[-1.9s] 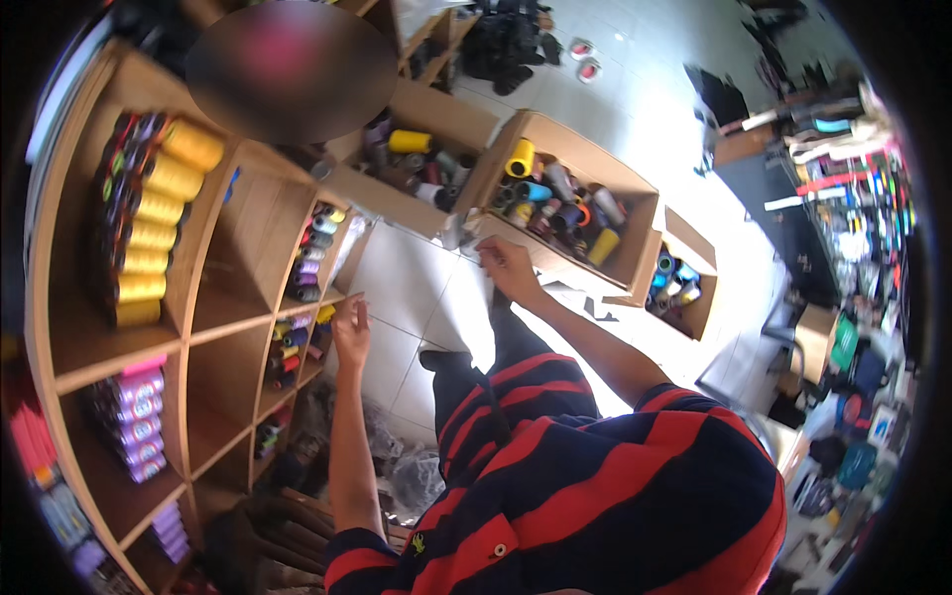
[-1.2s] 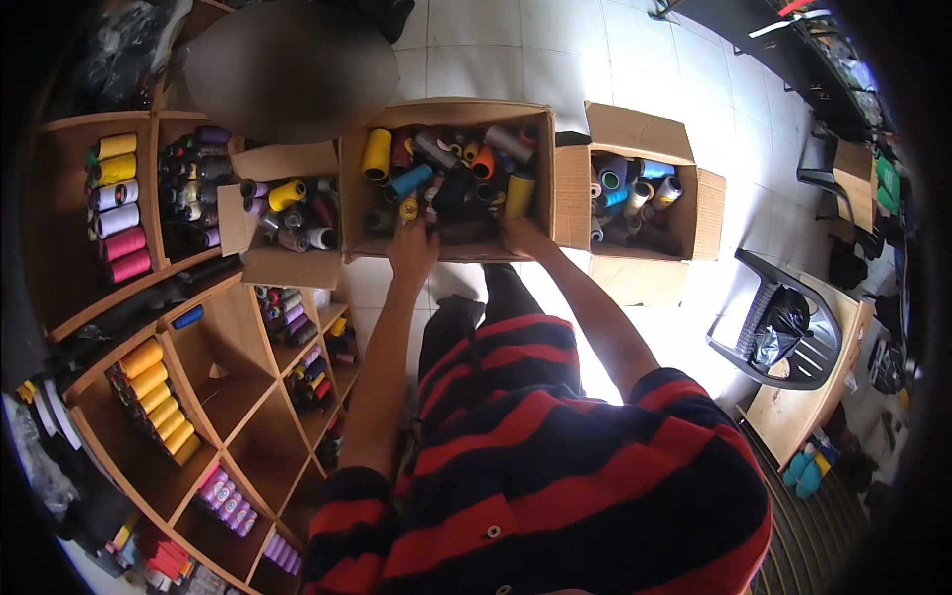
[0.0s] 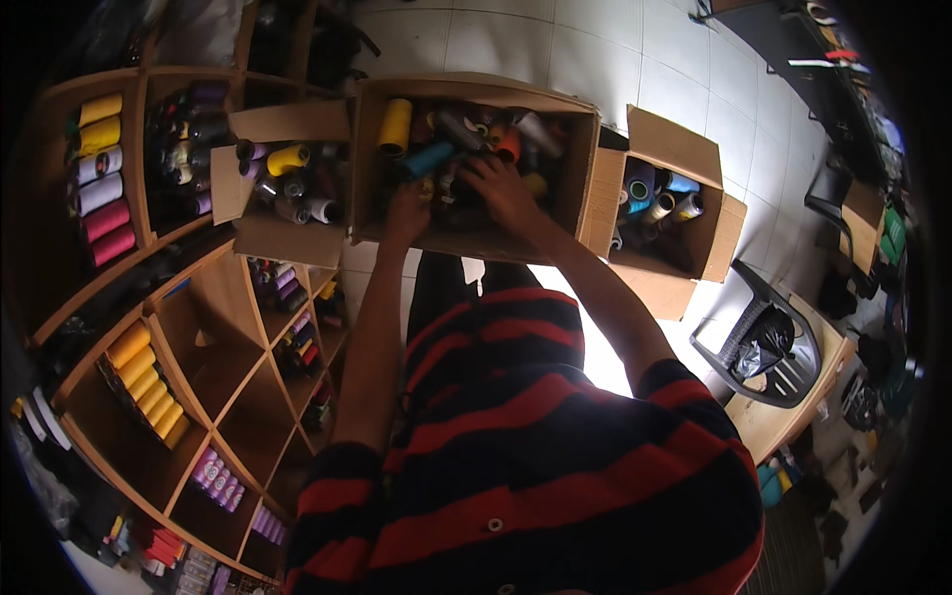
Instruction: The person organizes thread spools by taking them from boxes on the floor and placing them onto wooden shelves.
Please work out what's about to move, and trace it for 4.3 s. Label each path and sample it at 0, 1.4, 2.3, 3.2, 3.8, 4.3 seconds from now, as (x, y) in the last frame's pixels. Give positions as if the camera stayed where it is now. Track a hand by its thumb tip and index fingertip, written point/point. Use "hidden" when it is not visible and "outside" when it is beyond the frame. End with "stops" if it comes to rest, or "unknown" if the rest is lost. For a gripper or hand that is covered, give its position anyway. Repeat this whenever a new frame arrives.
blue plastic-wrapped thread spool: hidden (535, 154) (535, 154) (504, 135) (511, 157) (496, 185)
left hand: (436, 204)/(423, 187) (453, 201)/(451, 174) (471, 233)/(468, 213) (483, 217)/(478, 209) (482, 200)/(480, 170) (513, 202)/(499, 169)
right hand: (486, 192)/(468, 173) (497, 206)/(484, 188) (520, 176)/(536, 175) (509, 164)/(538, 156) (511, 171)/(532, 169) (642, 196)/(637, 192)

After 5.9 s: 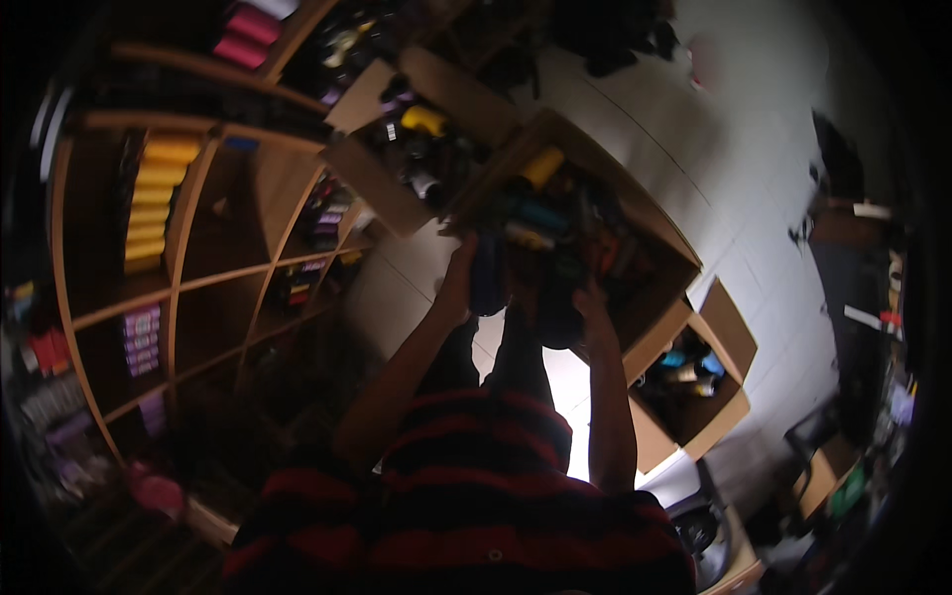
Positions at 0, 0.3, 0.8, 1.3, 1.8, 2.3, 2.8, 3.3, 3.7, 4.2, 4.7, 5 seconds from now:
blue plastic-wrapped thread spool: (486, 272) (376, 306) (302, 304) (340, 302) (343, 306) (325, 297) (252, 262) (250, 207) (243, 162) hidden hidden hidden
navy thread spool with green core: (561, 302) (406, 305) (271, 240) (241, 159) (235, 151) (225, 171) (225, 171) (225, 171) (225, 171) hidden hidden hidden
left hand: (461, 232)/(502, 253) (340, 288)/(383, 287) (286, 305)/(296, 290) (330, 303)/(339, 295) (333, 307)/(343, 299) (315, 297)/(325, 290) (243, 268)/(247, 256) (257, 267)/(252, 261) (273, 275)/(271, 264) (287, 276)/(289, 266) (273, 286)/(288, 280) (222, 340)/(242, 336)
right hand: (572, 298)/(556, 269) (433, 280)/(425, 276) (285, 234)/(293, 202) (248, 159)/(253, 139) (251, 148)/(251, 132) (248, 171)/(255, 164) (268, 267)/(262, 255) (256, 220)/(254, 204) (246, 173)/(248, 163) (237, 167)/(245, 153) (268, 177)/(272, 172) (326, 215)/(326, 205)

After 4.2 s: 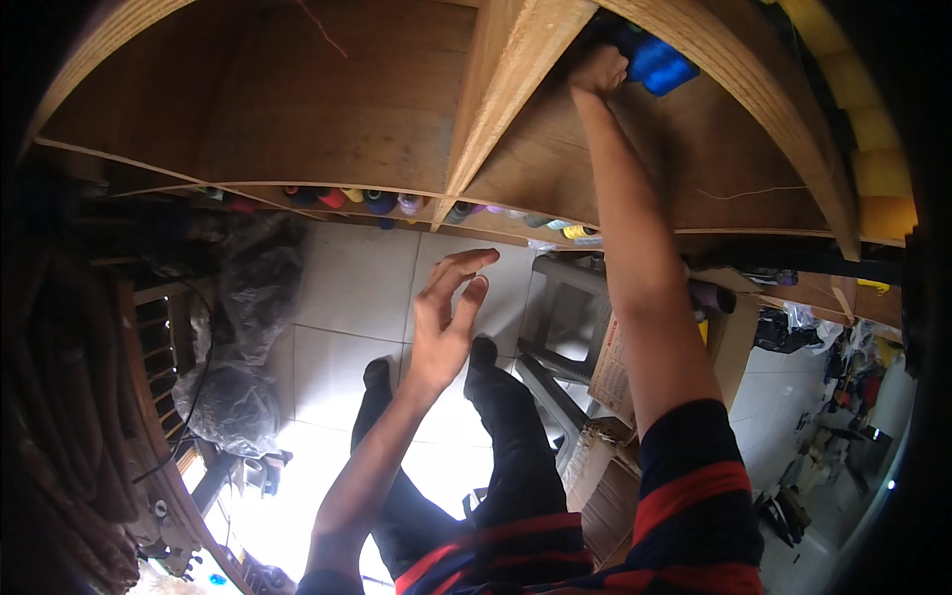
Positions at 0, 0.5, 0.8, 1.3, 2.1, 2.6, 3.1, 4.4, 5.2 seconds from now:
left hand: (482, 282)/(492, 263) (490, 307)/(509, 323) (555, 592)/(582, 575) unknown
right hand: (565, 32)/(585, 42) (581, 109)/(585, 112) (620, 318)/(630, 306) (589, 584)/(595, 574) outside outside (503, 562)/(506, 557) (550, 577)/(569, 575) (537, 588)/(548, 581)

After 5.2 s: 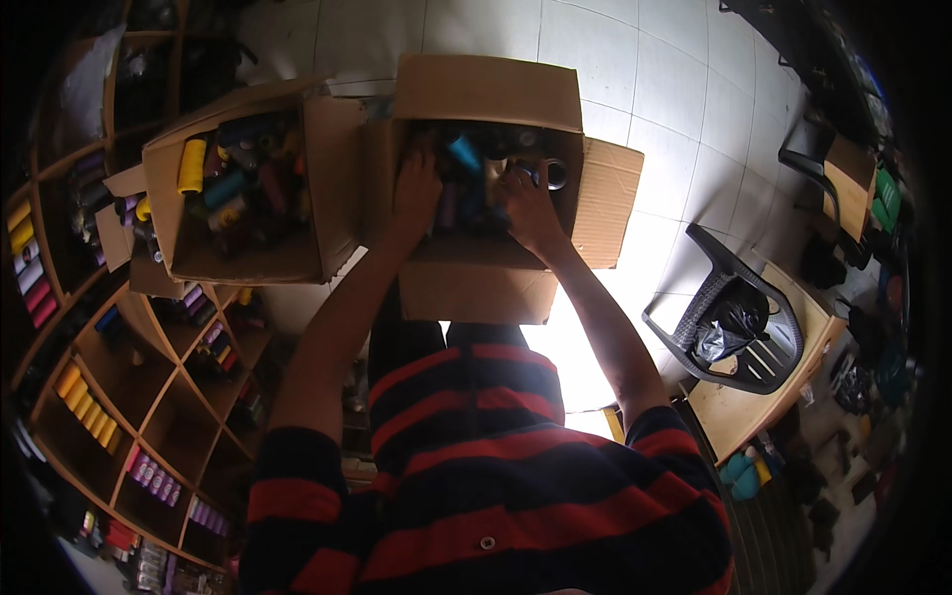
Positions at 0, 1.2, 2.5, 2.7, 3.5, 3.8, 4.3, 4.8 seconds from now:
tan thread spool: (421, 150) (425, 154) (450, 213) (453, 215) (423, 257) (408, 267) (370, 307) (298, 345)
brown plastic-wrapped thread spool: hidden hidden (487, 212) (486, 215) (452, 238) (433, 246) (408, 275) (346, 309)
dark brown thread spool: hidden hidden hidden hidden hidden hidden (535, 207) (515, 236)
left hand: (425, 188)/(427, 165) (431, 189)/(434, 177) (449, 208)/(439, 179) (455, 201)/(439, 181) (416, 237)/(441, 232) (398, 248)/(420, 233) (362, 272)/(394, 262) (285, 301)/(326, 295)
right hand: (512, 208)/(501, 189) (540, 181)/(528, 159) (464, 211)/(473, 185) (483, 190)/(484, 188) (513, 209)/(531, 191) (523, 211)/(548, 193) (525, 211)/(546, 190) (530, 199)/(515, 189)

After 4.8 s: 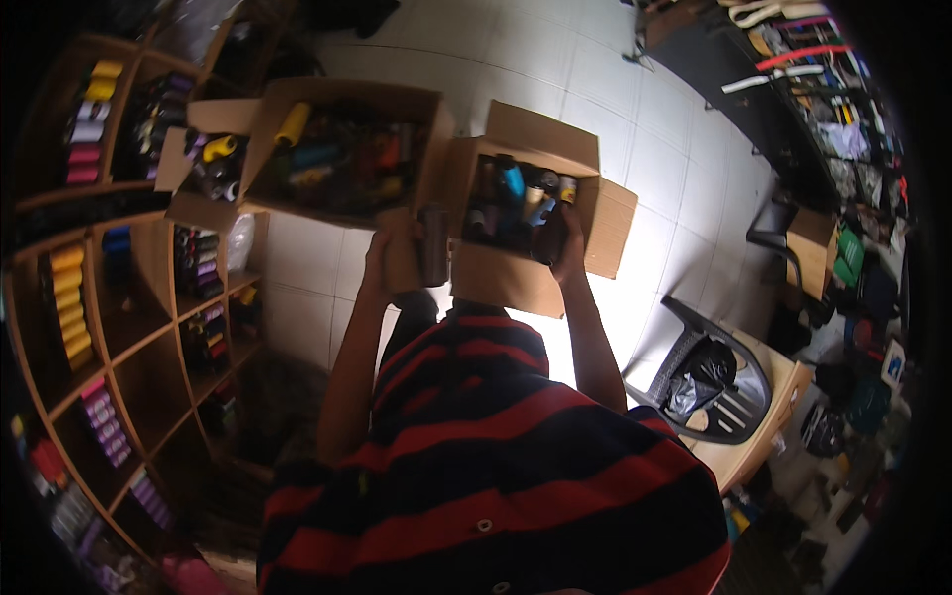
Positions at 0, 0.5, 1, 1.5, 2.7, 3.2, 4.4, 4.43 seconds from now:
tan thread spool: (399, 250) (257, 352) (210, 377) (163, 324) hidden hidden hidden hidden
brown plastic-wrapped thread spool: (431, 247) (262, 329) (201, 355) (163, 301) (142, 268) (134, 270) (150, 291) (150, 291)
dark brown thread spool: (550, 237) (322, 292) (225, 321) (172, 283) (153, 256) (144, 258) hidden hidden
left hand: (384, 225)/(415, 234) (237, 345)/(256, 322) (193, 377)/(199, 344) (151, 323)/(163, 300) (120, 283)/(110, 295) (129, 284)/(133, 273) (156, 287)/(152, 292) (156, 286)/(152, 293)
right hand: (566, 209)/(554, 204) (304, 262)/(295, 264) (203, 318)/(211, 309) (164, 301)/(160, 281) (146, 273)/(145, 257) (136, 273)/(135, 258) (125, 288)/(120, 283) (125, 288)/(120, 283)

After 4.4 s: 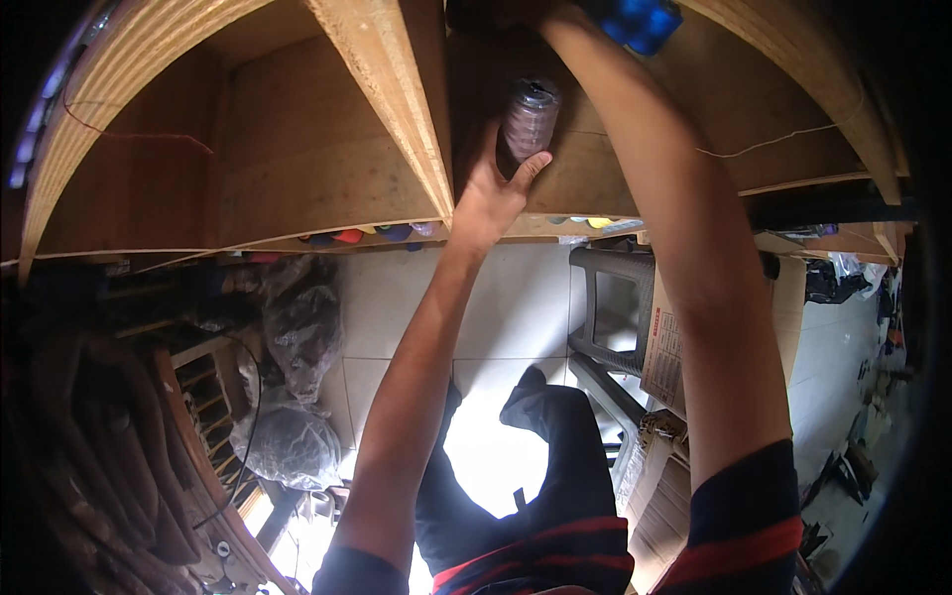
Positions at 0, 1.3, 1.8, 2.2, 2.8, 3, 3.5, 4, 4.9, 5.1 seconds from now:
brown plastic-wrapped thread spool: (530, 122) (524, 62) (475, 29) hidden hidden hidden hidden hidden hidden hidden
left hand: (554, 156)/(518, 121) (502, 132)/(472, 99) (514, 133)/(483, 101) (520, 134)/(495, 105) (503, 338)/(508, 325) (512, 431)/(518, 423) (557, 549)/(560, 533) outside outside outside/(633, 590)
right hand: (482, 2)/outside (503, 97)/(523, 75) (487, 42)/(504, 22) (497, 43)/(511, 18) (660, 390)/(669, 372) (687, 497)/(695, 483) outside outside outside outside

